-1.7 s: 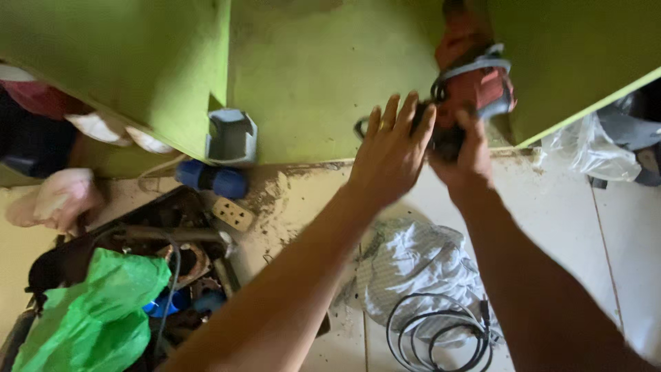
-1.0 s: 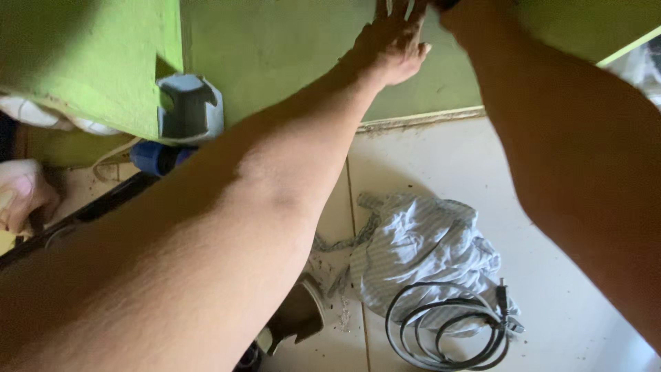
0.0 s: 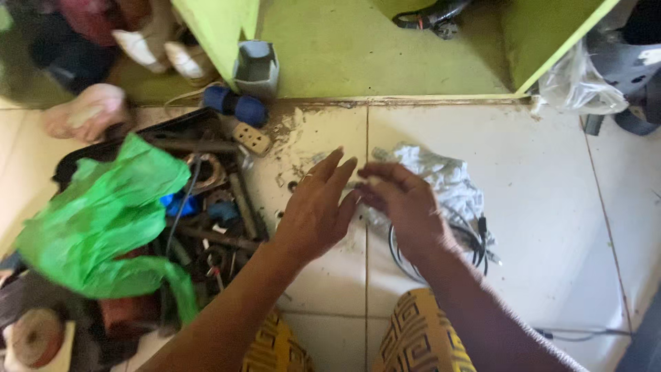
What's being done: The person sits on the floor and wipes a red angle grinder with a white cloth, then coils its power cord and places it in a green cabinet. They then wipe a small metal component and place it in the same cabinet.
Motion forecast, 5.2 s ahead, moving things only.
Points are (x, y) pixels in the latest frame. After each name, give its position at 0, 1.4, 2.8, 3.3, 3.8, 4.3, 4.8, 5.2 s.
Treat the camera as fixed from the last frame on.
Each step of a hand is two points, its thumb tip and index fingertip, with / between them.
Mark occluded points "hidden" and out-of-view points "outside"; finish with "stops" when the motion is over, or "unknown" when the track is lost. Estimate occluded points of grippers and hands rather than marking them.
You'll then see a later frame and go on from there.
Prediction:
green plastic bag: (103, 217) (167, 235) outside stops
red angle grinder: hidden (108, 271) (148, 237) (353, 249) (315, 300) (231, 337) (182, 321) (207, 359)
left hand: (353, 198)/(351, 161) (191, 238)/(219, 226) (181, 286)/(153, 275) (370, 325)/(324, 268) outside/(326, 293) outside/(253, 316) outside/(204, 313) outside/(229, 340)
right hand: (377, 182)/(366, 172) (279, 297)/(273, 285) (301, 274)/(293, 262) (449, 264)/(384, 214) (363, 322)/(342, 276) (272, 357)/(259, 321) outside/(269, 342) (417, 213)/(461, 165)

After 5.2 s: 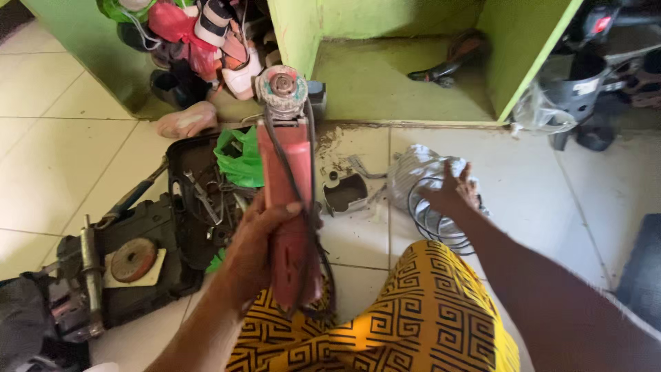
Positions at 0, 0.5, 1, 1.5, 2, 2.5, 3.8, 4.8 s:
red angle grinder: (289, 186) (296, 179) (315, 176) (331, 228) (355, 186) (323, 231) (370, 172) (331, 226)
white striped cloth: (423, 178) (406, 156) (388, 153) (348, 114) (418, 61) (325, 154) (546, 128) (402, 161)
coiled black cable: (442, 215) (409, 217) stops
left hand: (292, 207)/(299, 187) (300, 199)/(291, 175) (325, 213)/(310, 173) (361, 207)/(348, 174) (368, 220)/(348, 188) (359, 204)/(350, 159) (372, 122)/(382, 120) (350, 166)/(341, 145)
right hand: (418, 192)/(449, 160) (411, 183)/(452, 166) (397, 177)/(423, 164) (358, 154)/(375, 97) (407, 50)/(424, 23) (346, 171)/(352, 162) (412, 148)/(391, 143) (388, 158)/(418, 137)

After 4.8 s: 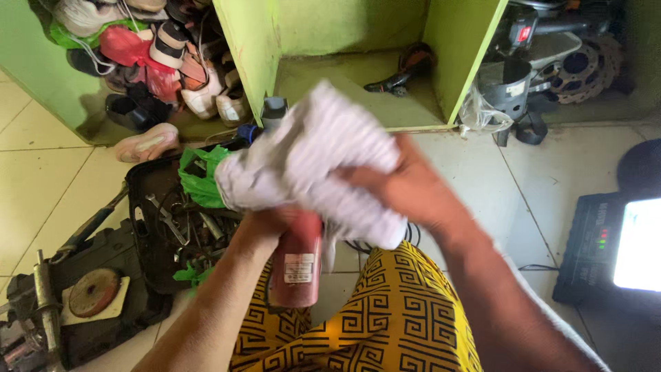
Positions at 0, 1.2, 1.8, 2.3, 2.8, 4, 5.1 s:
red angle grinder: (299, 238) (311, 213) (312, 221) (322, 133) (333, 230) (293, 203) (292, 135)
white striped cloth: (315, 165) (345, 107) (326, 134) (374, 83) (299, 109) (292, 89) (374, 216)
left hand: (314, 179)/(306, 160) (342, 201)/(312, 153) (285, 134)/(300, 126) (296, 85)/(315, 113) (283, 119)/(326, 112) (208, 114)/(260, 92) (210, 63)/(280, 64)
right hand: (347, 170)/(375, 149) (353, 119)/(354, 106) (316, 160)/(329, 129) (371, 104)/(363, 93) (317, 162)/(342, 105) (299, 136)/(314, 100) (376, 181)/(362, 166)

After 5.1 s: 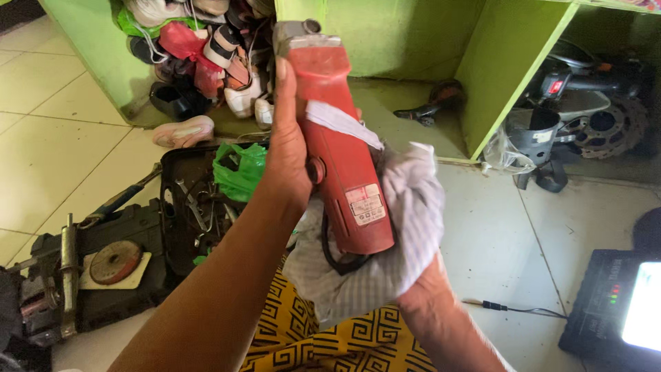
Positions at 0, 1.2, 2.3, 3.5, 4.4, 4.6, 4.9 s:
red angle grinder: (336, 145) (331, 159) (319, 174) (320, 150) (346, 115) (354, 119) (348, 138)
white striped cloth: (393, 232) (407, 143) (378, 247) (358, 262) stops
left hand: (280, 70)/(333, 79) (336, 115)/(345, 116) (319, 133)/(331, 127) (347, 134)/(349, 108) (328, 88)/(330, 138) (310, 74)/(317, 83) (311, 77)/(319, 89)
right hand: (401, 199)/(387, 183) (404, 164)/(417, 156) (365, 218)/(390, 191) (351, 167)/(348, 173) (347, 159)/(327, 160) (338, 179)/(324, 197) (333, 193)/(340, 173)

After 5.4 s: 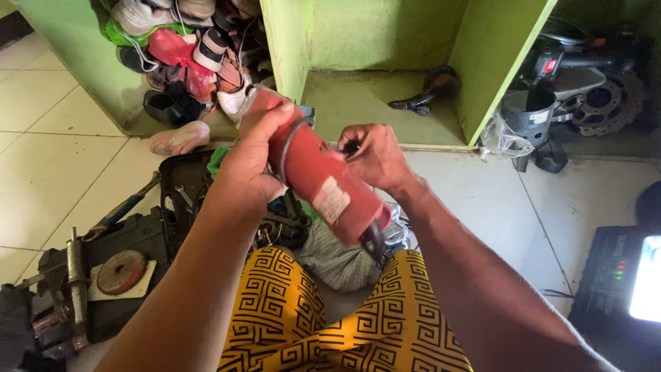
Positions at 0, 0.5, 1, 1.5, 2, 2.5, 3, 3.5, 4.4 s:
red angle grinder: (310, 165) (305, 141) (291, 98) (275, 61) (343, 94) (359, 140) (364, 165) (316, 162) (272, 80)
left hand: (287, 99)/(291, 102) (304, 127)/(282, 104) (313, 111)/(291, 112) (260, 45)/(253, 37) (271, 62)/(288, 70) (254, 52)/(318, 68) (294, 97)/(323, 108) (324, 144)/(303, 108) (209, 69)/(198, 68)
right hand: (337, 155)/(343, 157) (352, 143)/(358, 136) (342, 111)/(329, 111) (302, 118)/(278, 105) (319, 156)/(320, 169) (364, 184)/(358, 147) (369, 172)/(365, 160) (354, 150)/(362, 142) (298, 132)/(271, 142)

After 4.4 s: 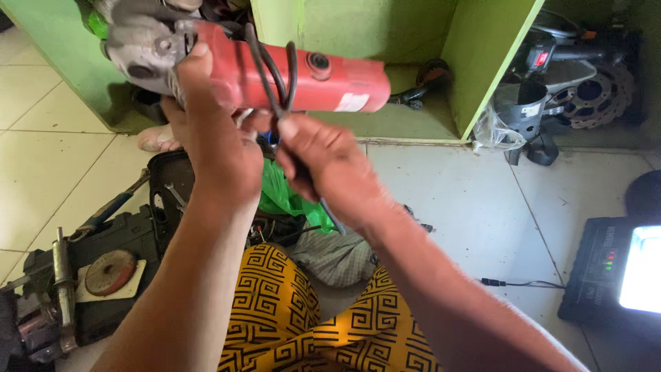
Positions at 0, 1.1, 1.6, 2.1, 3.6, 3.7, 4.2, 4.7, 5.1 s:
green plastic bag: (287, 198) (287, 198) (287, 198) (287, 198) (287, 198) (287, 198) (367, 174) (378, 189) (378, 189)
red angle grinder: (263, 74) (345, 114) (305, 140) (248, 139) (215, 81) (232, 81) (297, 143) (288, 162) (320, 147)
left hand: (198, 63)/(186, 61) (240, 81)/(281, 88) (219, 80)/(247, 70) (146, 69)/(195, 63) (70, 29)/(128, 14) (89, 23)/(154, 8) (263, 121)/(251, 105) (265, 153)/(251, 158) (254, 142)/(286, 138)
right hand: (290, 127)/(263, 137) (331, 169)/(322, 159) (362, 162)/(352, 162) (315, 132)/(332, 142) (297, 66)/(308, 77) (308, 60)/(315, 62) (362, 107)/(383, 93) (314, 167)/(310, 171) (305, 206)/(305, 222)

